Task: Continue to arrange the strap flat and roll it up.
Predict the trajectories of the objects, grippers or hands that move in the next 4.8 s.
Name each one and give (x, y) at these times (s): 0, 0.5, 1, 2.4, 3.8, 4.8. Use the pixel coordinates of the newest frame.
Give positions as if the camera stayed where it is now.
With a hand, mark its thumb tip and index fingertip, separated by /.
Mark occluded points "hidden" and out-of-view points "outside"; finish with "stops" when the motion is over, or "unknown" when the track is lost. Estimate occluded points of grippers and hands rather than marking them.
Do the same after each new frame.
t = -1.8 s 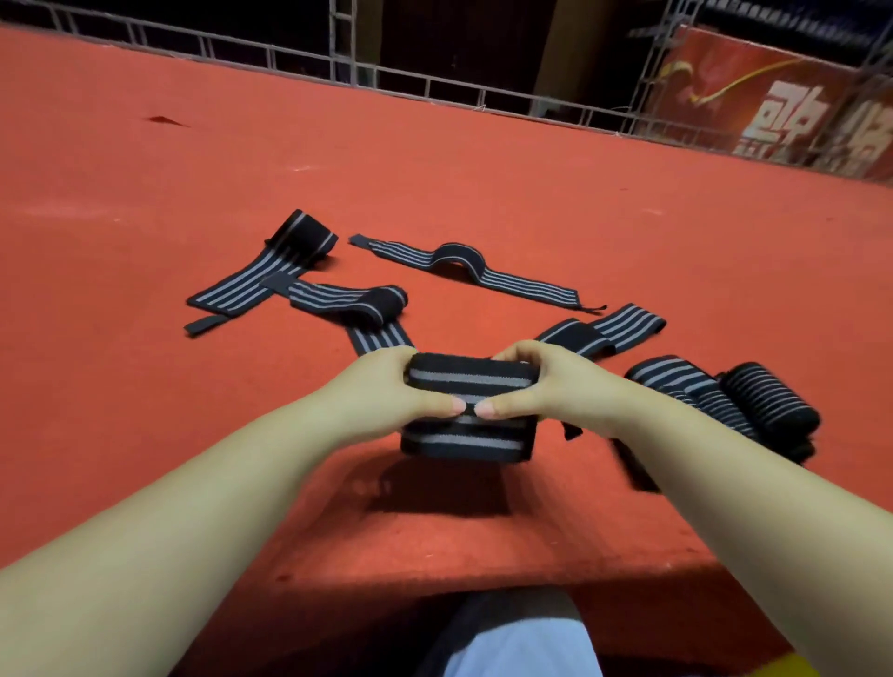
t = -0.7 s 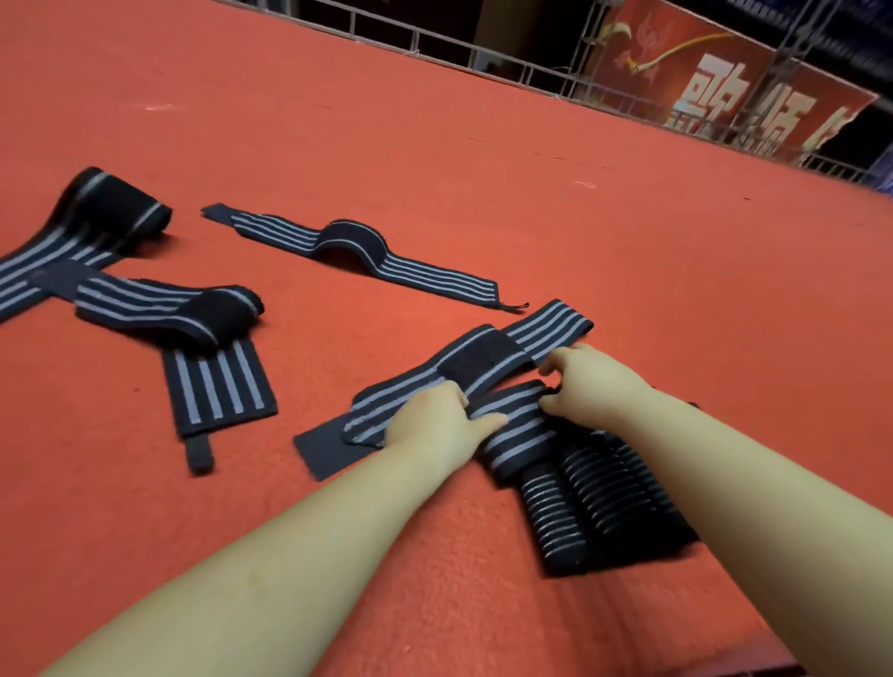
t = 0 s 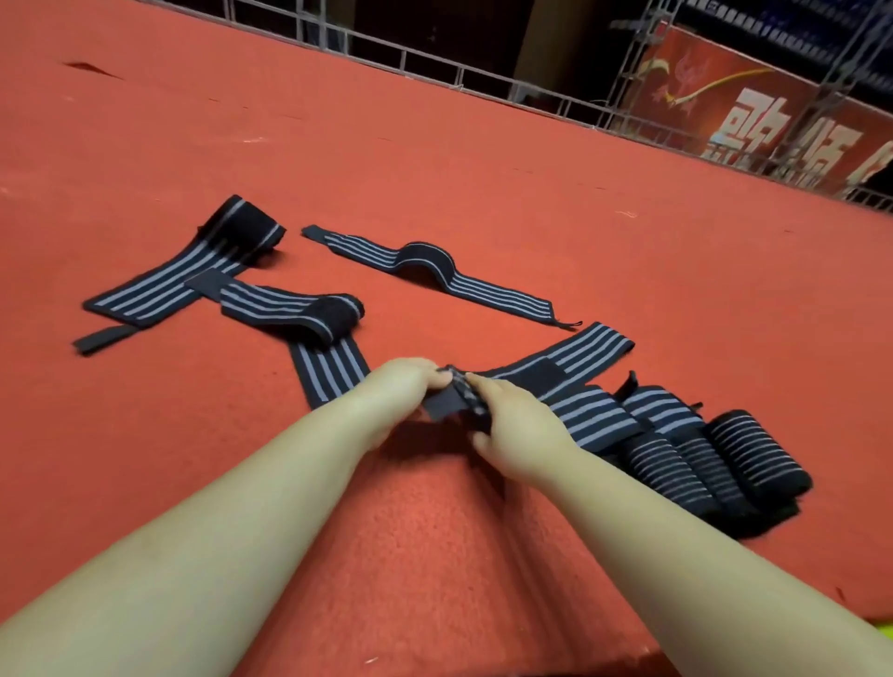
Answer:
black grey-striped wrist strap: (530, 374) (295, 398) (200, 589) (410, 542) (358, 530) (358, 530)
black grey-striped wrist strap: (321, 317) (321, 317) (321, 317) (321, 317) (345, 314) (351, 429)
black grey-striped wrist strap: (202, 261) (202, 261) (202, 261) (202, 261) (224, 269) (228, 307)
left hand: (450, 379)/(455, 396) (139, 308)/(136, 321) (115, 528)/(73, 468) (443, 471)/(424, 428) (271, 299)/(275, 288) (195, 332)/(173, 300)
right hand: (472, 426)/(465, 369) (404, 383)/(430, 401) (287, 531)/(342, 517) (463, 459)/(473, 446) (341, 269)/(380, 296) (274, 382)/(320, 337)

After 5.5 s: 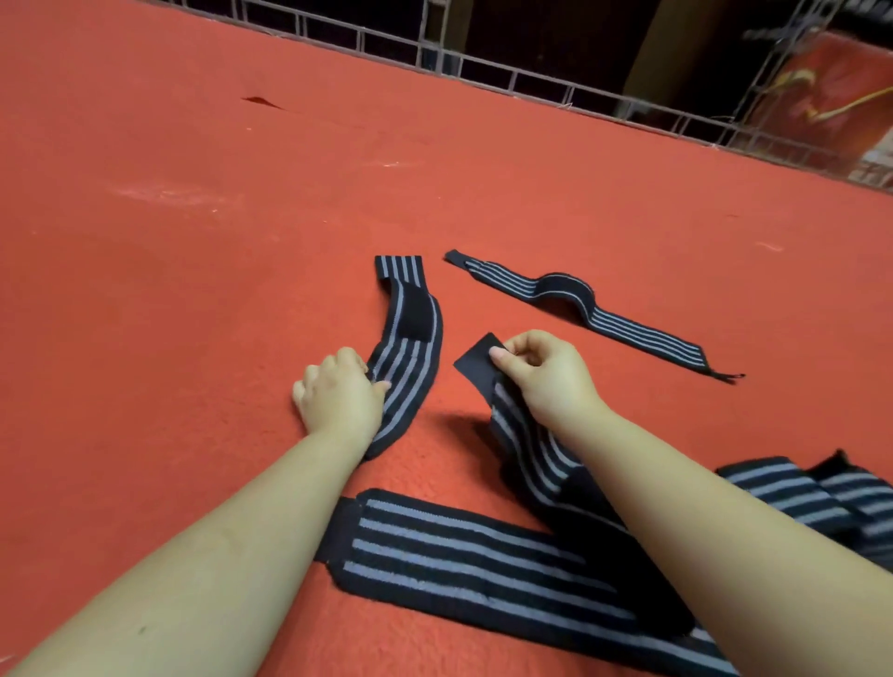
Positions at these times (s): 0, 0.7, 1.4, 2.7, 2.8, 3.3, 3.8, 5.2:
black grey-striped wrist strap: (572, 489) (574, 537) (682, 537) (560, 570) (559, 571) (558, 579) (558, 590) (506, 587)
left hand: (383, 374)/(357, 362) (385, 328)/(371, 358) (406, 429)/(416, 450) (274, 510)/(263, 522) (269, 517)/(258, 528) (264, 523)/(253, 535) (295, 500)/(296, 480) (593, 559)/(529, 545)
right hand: (490, 347)/(502, 359) (647, 632)/(626, 616) (793, 526)/(856, 532) (352, 596)/(356, 477) (352, 602)/(352, 489) (343, 599)/(348, 493) (346, 600)/(356, 498) (661, 590)/(713, 605)

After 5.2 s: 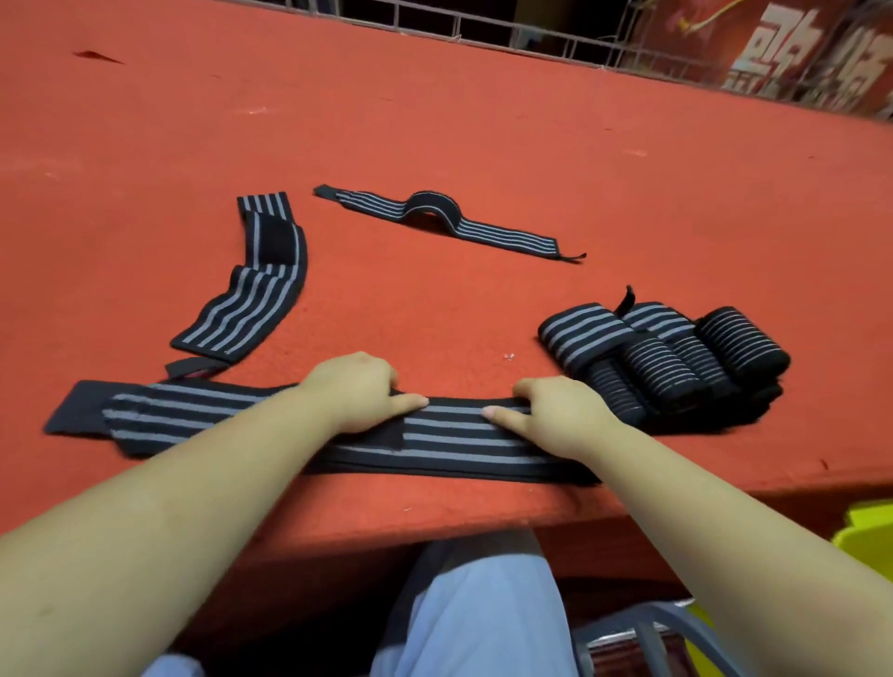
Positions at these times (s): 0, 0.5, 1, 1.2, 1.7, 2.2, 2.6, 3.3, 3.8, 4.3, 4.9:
black grey-striped wrist strap: (398, 468) (398, 468) (398, 468) (398, 468) (398, 468) (314, 490) (239, 511) (175, 647) hidden hidden hidden
black grey-striped wrist strap: (366, 436) (246, 424) (252, 432) (250, 431) (248, 430) (231, 423) (290, 437) (353, 484) (332, 535) (293, 556) (317, 539)
left hand: (426, 396)/(384, 403) (445, 409)/(437, 392) (491, 395)/(482, 406) (474, 386)/(463, 403) (491, 435)/(497, 401) (410, 404)/(388, 388) (304, 396)/(251, 404) (324, 430)/(291, 433) (205, 493)/(235, 512) (294, 471)/(312, 450) (319, 425)/(336, 440)
right hand: (479, 405)/(523, 410) (481, 412)/(510, 407) (505, 419)/(498, 415) (516, 366)/(519, 430) (534, 375)/(545, 389) (416, 409)/(426, 393) (315, 382)/(341, 395) (317, 434)/(341, 438) (308, 466)/(318, 487) (329, 430)/(325, 430) (327, 432)/(310, 442)

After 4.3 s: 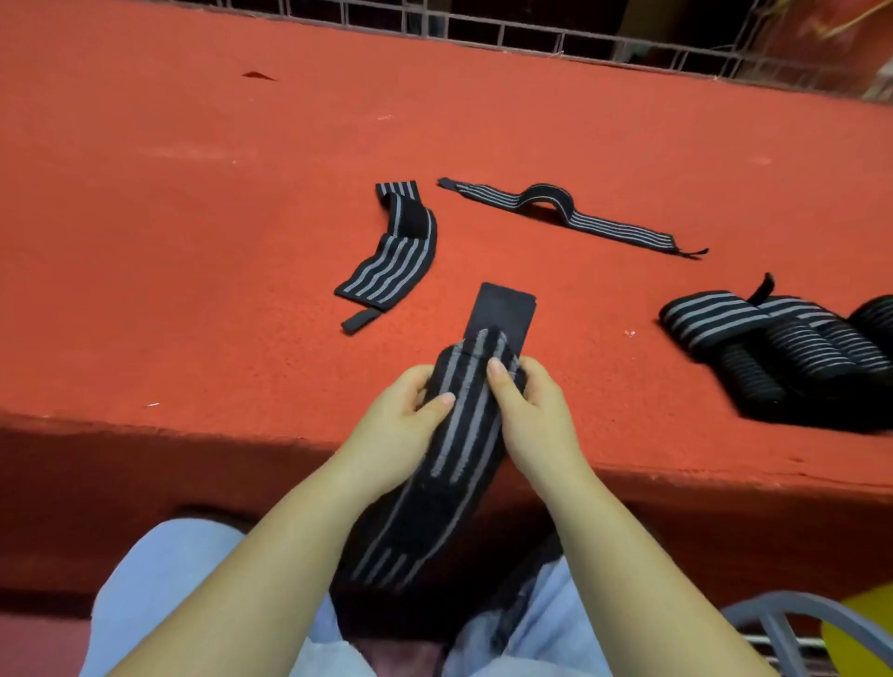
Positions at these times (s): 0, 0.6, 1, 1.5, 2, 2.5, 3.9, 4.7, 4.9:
black grey-striped wrist strap: (446, 461) (468, 450) (467, 459) (472, 471) (471, 471) (480, 448) (462, 436) (480, 417) (480, 423)
left hand: (452, 389)/(467, 375) (478, 351)/(487, 370) (479, 368)/(504, 360) (489, 382)/(512, 383) (476, 360)/(470, 395) (474, 354)/(483, 359) (442, 330)/(453, 352) (458, 362)/(470, 347) (455, 371)/(466, 356)
right hand: (485, 357)/(479, 360) (481, 361)/(464, 369) (487, 364)/(463, 369) (495, 365)/(483, 382) (483, 370)/(494, 394) (493, 369)/(491, 371) (467, 375)/(462, 364) (491, 366)/(480, 364) (513, 355)/(487, 371)

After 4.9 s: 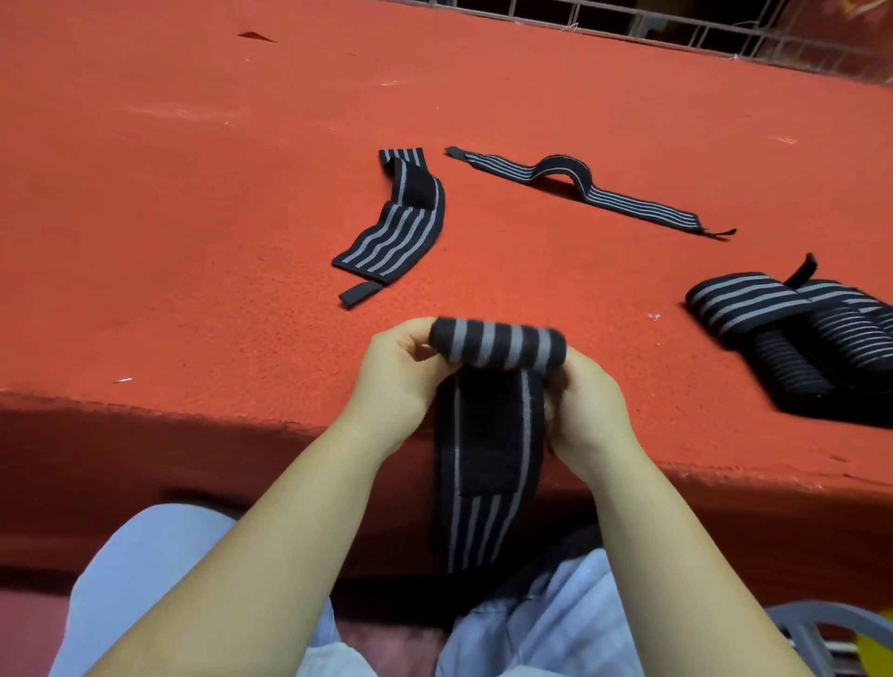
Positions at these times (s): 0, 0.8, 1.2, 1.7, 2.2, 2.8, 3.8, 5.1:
black grey-striped wrist strap: (495, 343) (480, 322) (502, 315) (500, 322) (502, 365) (499, 388) (478, 437) (475, 379)
black grey-striped wrist strap: (491, 412) (482, 387) (493, 388) (482, 374) (495, 389) (493, 409) (478, 445) (475, 379)
left hand: (464, 352)/(477, 335) (454, 317)/(454, 293) (484, 331)/(478, 295) (457, 337)/(468, 305) (494, 337)/(471, 289) (488, 357)/(453, 274) (405, 404)/(461, 378) (487, 399)/(474, 346)
right hand: (529, 336)/(500, 352) (490, 339)/(486, 339) (512, 333)/(496, 321) (553, 316)/(494, 335) (502, 340)/(538, 305) (496, 363)/(573, 272) (522, 369)/(448, 392) (472, 408)/(488, 337)

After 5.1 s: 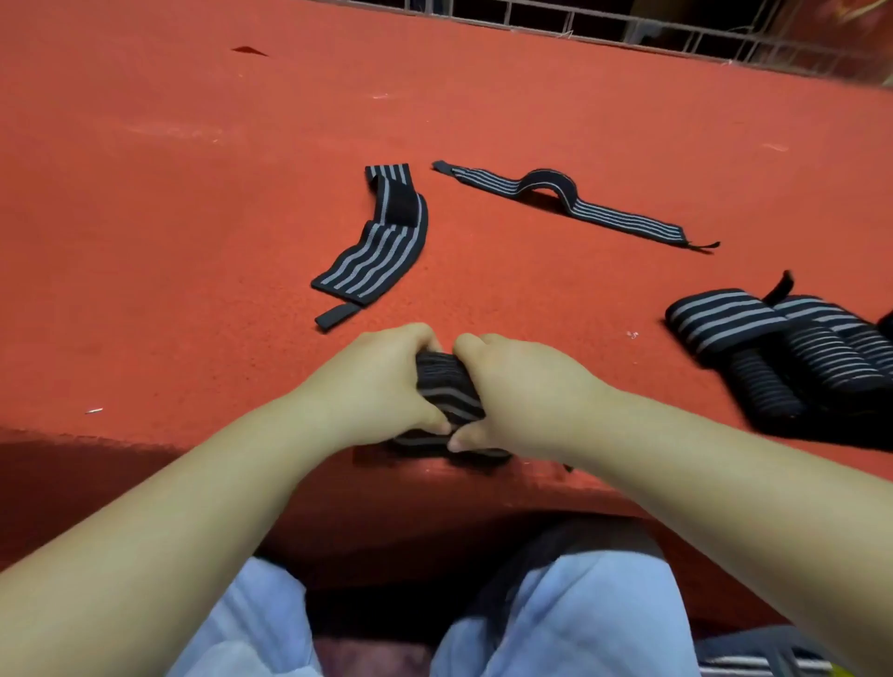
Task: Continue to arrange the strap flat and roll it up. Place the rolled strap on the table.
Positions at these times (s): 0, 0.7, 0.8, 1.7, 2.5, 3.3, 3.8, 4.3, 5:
black grey-striped wrist strap: (446, 405) (709, 210) (712, 222) (684, 266) stops
black grey-striped wrist strap: (446, 405) (709, 210) (712, 222) (684, 266) stops
black grey-striped wrist strap: (391, 233) (391, 233) (391, 233) (391, 233) (389, 225) (492, 286) (509, 321) (525, 332) (502, 333)
left hand: (455, 426)/(441, 374) (694, 219)/(699, 197) (706, 225)/(702, 213) (599, 259)/(569, 238) (369, 277)/(370, 277) (390, 209)/(403, 217) (491, 261)/(509, 213) (454, 268)/(470, 229) (326, 227)/(316, 224)
right hand: (440, 436)/(457, 363) (764, 169)/(720, 199) (745, 196)/(733, 205) (668, 243)/(666, 217) (373, 273)/(374, 277) (536, 293)/(555, 285) (478, 268)/(483, 260) (478, 270)/(502, 257) (502, 337)/(514, 329)

